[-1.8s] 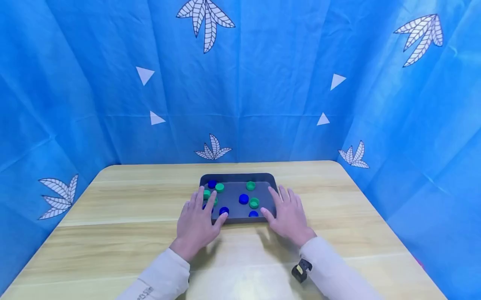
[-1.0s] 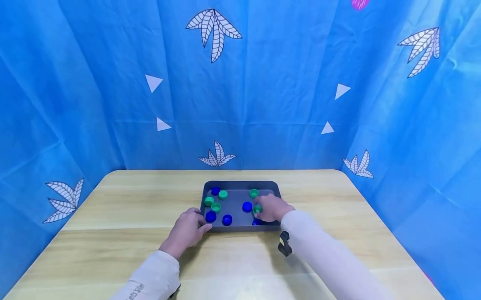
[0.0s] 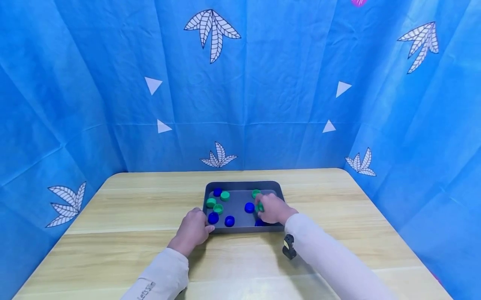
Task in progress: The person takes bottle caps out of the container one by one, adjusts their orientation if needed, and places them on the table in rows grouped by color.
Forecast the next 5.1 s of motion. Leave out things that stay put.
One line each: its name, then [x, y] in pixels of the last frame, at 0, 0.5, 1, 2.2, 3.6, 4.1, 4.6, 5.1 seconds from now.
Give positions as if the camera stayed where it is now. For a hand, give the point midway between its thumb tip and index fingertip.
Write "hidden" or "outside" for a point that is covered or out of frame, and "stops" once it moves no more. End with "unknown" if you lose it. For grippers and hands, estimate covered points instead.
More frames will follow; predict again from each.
green bottle cap: [260, 208] [263, 204] [267, 204] [279, 213] [286, 231] [285, 237] [285, 242] [285, 244]
right hand: [255, 210] [257, 207] [261, 207] [274, 217] [283, 237] [282, 243] [282, 250] [283, 251]

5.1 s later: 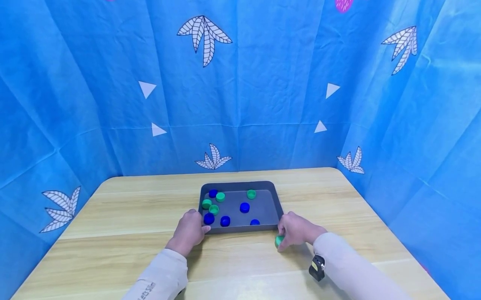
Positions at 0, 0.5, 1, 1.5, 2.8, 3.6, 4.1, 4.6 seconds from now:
green bottle cap: [251, 194] [251, 194] [251, 194] [251, 194] [250, 196] [259, 207] stops
right hand: [278, 248] [277, 248] [275, 247] [276, 246] [249, 204] [253, 210] [253, 210] [257, 211]

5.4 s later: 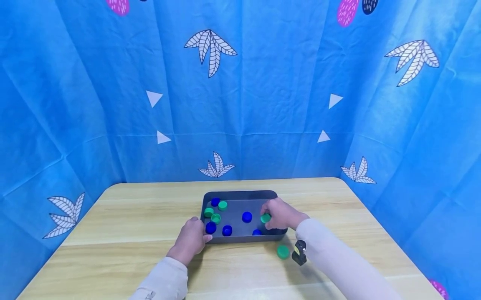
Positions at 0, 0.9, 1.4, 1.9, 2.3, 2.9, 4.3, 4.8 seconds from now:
green bottle cap: [265, 218] [267, 227] [268, 233] [267, 238] [266, 241] [266, 246] [266, 251] [266, 251]
right hand: [261, 223] [263, 231] [263, 238] [264, 244] [263, 248] [263, 252] [263, 257] [263, 258]

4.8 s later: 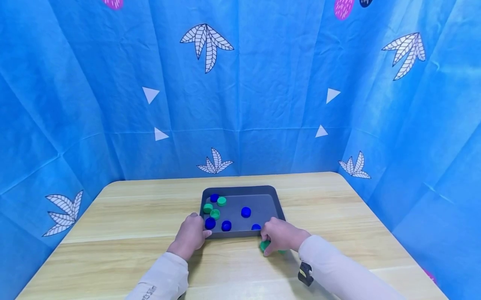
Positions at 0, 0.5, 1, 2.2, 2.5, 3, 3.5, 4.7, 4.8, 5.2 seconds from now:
left hand: [204, 234] [204, 234] [204, 234] [205, 234] [205, 233] [205, 233] [205, 231] [205, 232] [207, 228] [215, 215]
right hand: [261, 252] [260, 252] [260, 253] [241, 224] [234, 221] [227, 218] [220, 221] [275, 208] stops

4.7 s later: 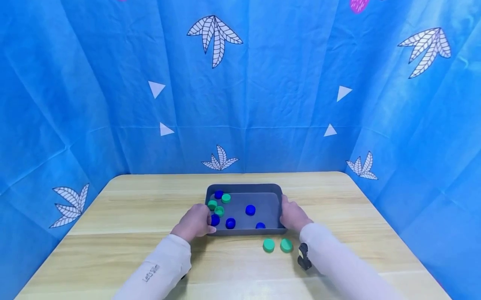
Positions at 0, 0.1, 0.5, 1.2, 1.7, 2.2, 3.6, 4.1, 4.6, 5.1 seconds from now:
green bottle cap: [219, 211] [219, 211] [222, 211] [227, 209] [230, 207] [232, 208] [241, 220] [244, 226] [248, 233] [249, 238]
left hand: [209, 230] [211, 225] [220, 212] [222, 214] [227, 211] [233, 211] [242, 224] [243, 231] [247, 237] [249, 243]

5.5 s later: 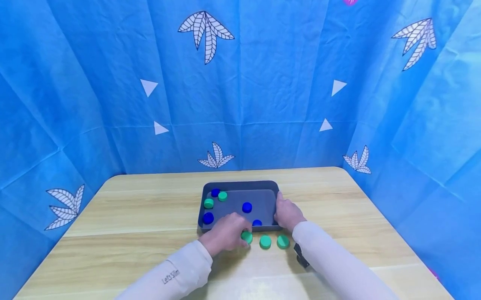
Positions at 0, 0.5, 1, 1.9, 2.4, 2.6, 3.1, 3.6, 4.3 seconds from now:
left hand: [246, 244] [246, 247] [246, 249] [246, 249] [246, 249] [246, 249] [246, 249] [246, 249] [245, 233]

